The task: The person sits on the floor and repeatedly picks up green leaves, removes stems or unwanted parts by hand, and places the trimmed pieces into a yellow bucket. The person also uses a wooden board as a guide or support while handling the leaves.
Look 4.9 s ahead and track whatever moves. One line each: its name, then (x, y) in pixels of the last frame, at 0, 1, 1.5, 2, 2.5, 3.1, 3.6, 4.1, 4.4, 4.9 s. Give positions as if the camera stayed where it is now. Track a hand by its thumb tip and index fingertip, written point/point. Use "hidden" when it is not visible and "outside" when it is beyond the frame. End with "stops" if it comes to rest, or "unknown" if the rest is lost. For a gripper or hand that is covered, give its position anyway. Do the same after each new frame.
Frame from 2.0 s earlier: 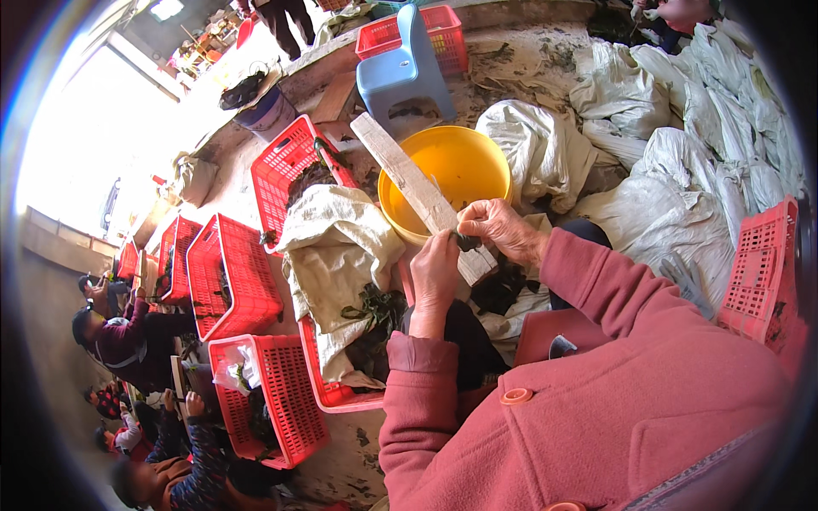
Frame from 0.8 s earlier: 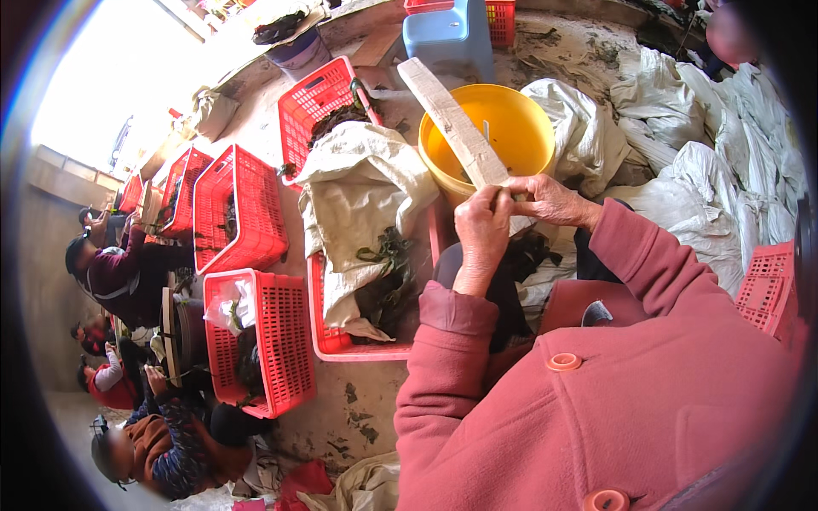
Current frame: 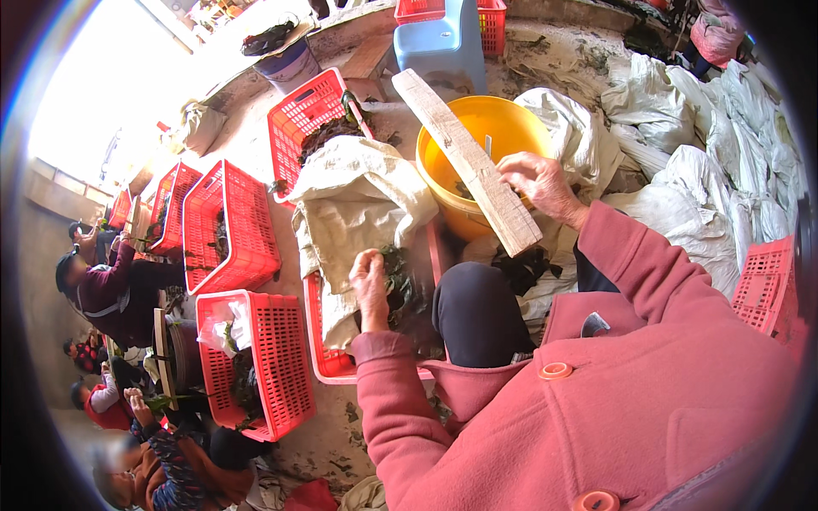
long green seaweed leaf: (391, 264) (383, 165) (355, 149) (368, 215) (407, 184) (424, 202) (503, 196) (503, 188) (500, 198) (512, 190)
left hand: (377, 253)/(380, 251) (375, 280)/(379, 282) (400, 234)/(364, 196) (346, 209)/(355, 213) (399, 247)/(388, 245) (305, 219)/(313, 211) (459, 204)/(453, 188) (507, 195)/(501, 193) (484, 185)/(498, 186) (507, 198)/(500, 191)
right hand: (507, 176)/(500, 172) (409, 56)/(384, 67) (342, 90)/(324, 106) (399, 239)/(395, 239) (420, 173)/(394, 170) (512, 189)/(513, 197) (510, 178)/(502, 175) (512, 180)/(503, 173) (516, 180)/(507, 176) (516, 186)/(517, 178)

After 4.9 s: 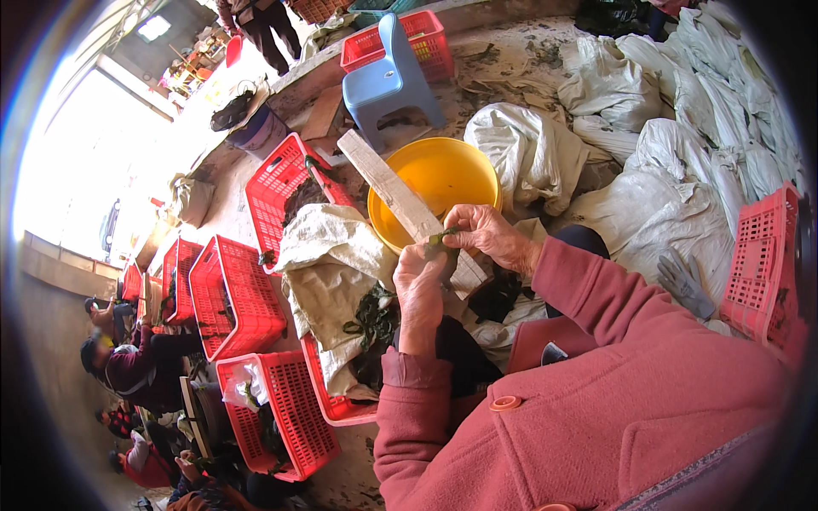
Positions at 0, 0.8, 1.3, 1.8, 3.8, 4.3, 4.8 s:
long green seaweed leaf: (441, 245) (431, 219) (435, 211) (458, 213) (432, 253) stops
left hand: (439, 253)/(430, 249) (422, 233)/(428, 219) (397, 211)/(405, 211) (450, 223)/(446, 219) (407, 276)/(404, 267) (397, 275)/(401, 263) (388, 277)/(393, 263)
right hand: (443, 241)/(444, 233) (440, 200)/(443, 193) (461, 194)/(460, 178) (461, 227)/(451, 215) (463, 228)/(457, 223) (479, 226)/(462, 229) (464, 230)/(456, 219)

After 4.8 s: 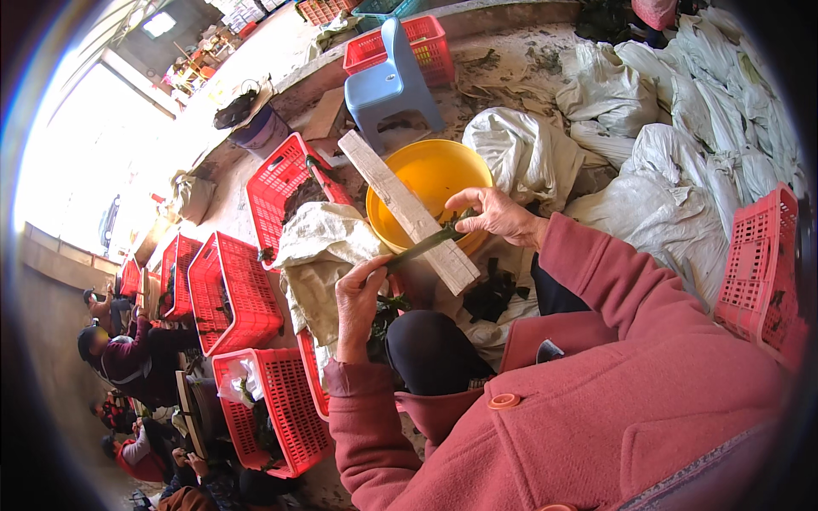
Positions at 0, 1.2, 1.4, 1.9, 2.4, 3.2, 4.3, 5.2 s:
long green seaweed leaf: (424, 245) (441, 241) (433, 235) (425, 246) (405, 243) (412, 248) (450, 243) (454, 237)
left hand: (384, 271)/(389, 258) (426, 258)/(428, 261) (407, 260)/(414, 268) (382, 249)/(389, 240) (407, 250)/(379, 222) (402, 248)/(373, 230) (446, 256)/(436, 244) (450, 252)/(441, 243)
right hand: (458, 228)/(451, 217) (449, 217)/(449, 217) (462, 203)/(457, 205) (463, 213)/(454, 213) (442, 242)/(432, 229) (449, 246)/(447, 245) (460, 232)/(459, 235) (461, 226)/(458, 221)

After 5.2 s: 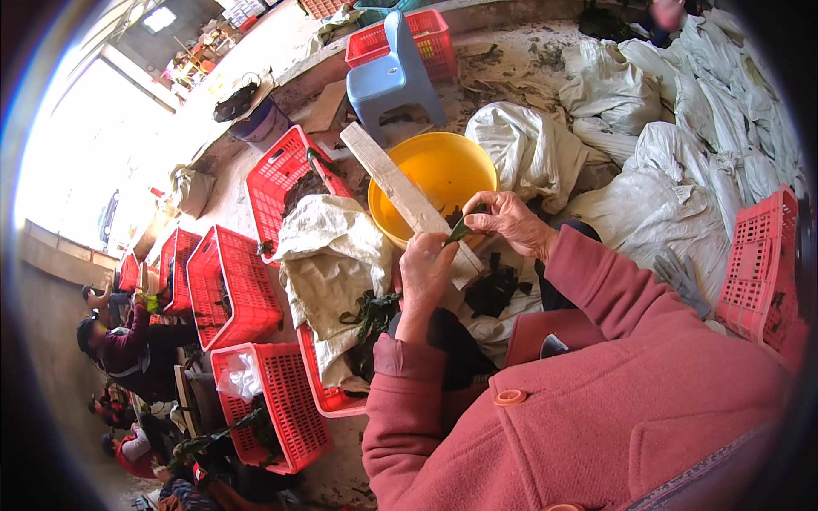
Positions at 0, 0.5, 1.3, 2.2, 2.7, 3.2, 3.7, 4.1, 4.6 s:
long green seaweed leaf: (459, 230) (436, 225) (428, 221) (422, 215) (426, 226) (436, 221) (484, 192) (474, 214) (459, 261)
left hand: (454, 245)/(445, 236) (413, 231)/(420, 226) (408, 213)/(400, 218) (399, 208)/(390, 210) (350, 233)/(341, 237) (292, 320)/(287, 322) (333, 313)/(330, 319) (427, 226)/(447, 221) (457, 277)/(451, 273)
right hand: (466, 219)/(463, 214) (447, 211)/(444, 209) (435, 199)/(433, 195) (438, 191)/(439, 190) (471, 174)/(473, 174) (524, 132)/(523, 133) (515, 134)/(510, 128) (489, 203)/(479, 194) (446, 241)/(443, 245)

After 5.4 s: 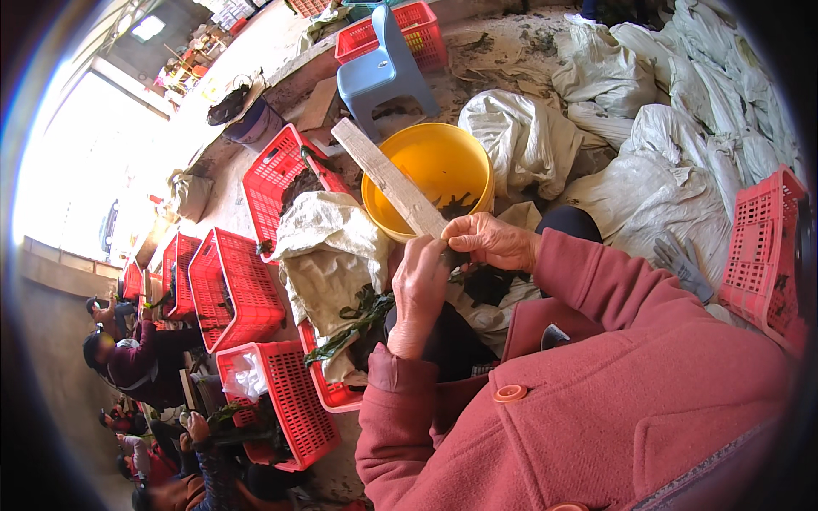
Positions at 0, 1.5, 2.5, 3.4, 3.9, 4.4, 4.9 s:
long green seaweed leaf: (452, 257) (429, 178) (390, 227) (437, 186) (428, 196) (446, 211) (434, 226)
left hand: (440, 258)/(439, 244) (404, 206)/(408, 211) (375, 264)/(371, 253) (371, 309)/(362, 296) (413, 222)/(418, 215) (449, 232)/(453, 221) (393, 230)/(408, 227)
right hand: (451, 236)/(444, 243) (434, 163)/(436, 159) (392, 213)/(386, 217) (425, 152)/(421, 164) (432, 202)/(423, 200) (446, 188)/(435, 174) (455, 222)/(450, 221)

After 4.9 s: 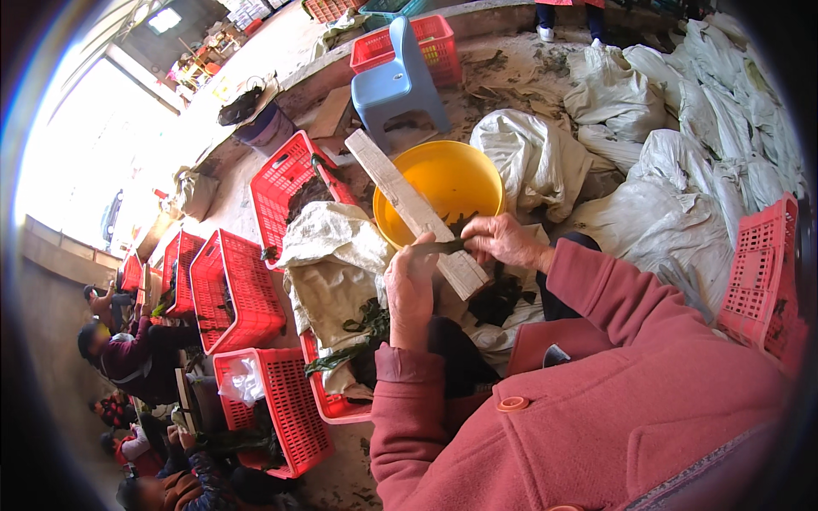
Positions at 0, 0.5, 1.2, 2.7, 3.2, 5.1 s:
narrow green seaweed strip: (336, 359) (336, 359) (336, 359) (336, 359) (336, 359) (418, 243)
left hand: (406, 248)/(421, 246) (448, 259)/(437, 251) (444, 256)/(444, 247) (453, 262)/(451, 246) (435, 261)/(436, 253) (432, 266)/(411, 230)
right hand: (468, 243)/(462, 242) (452, 262)/(446, 257) (449, 241)/(449, 244) (460, 267)/(469, 257) (469, 263)/(475, 266) (408, 224)/(405, 226)

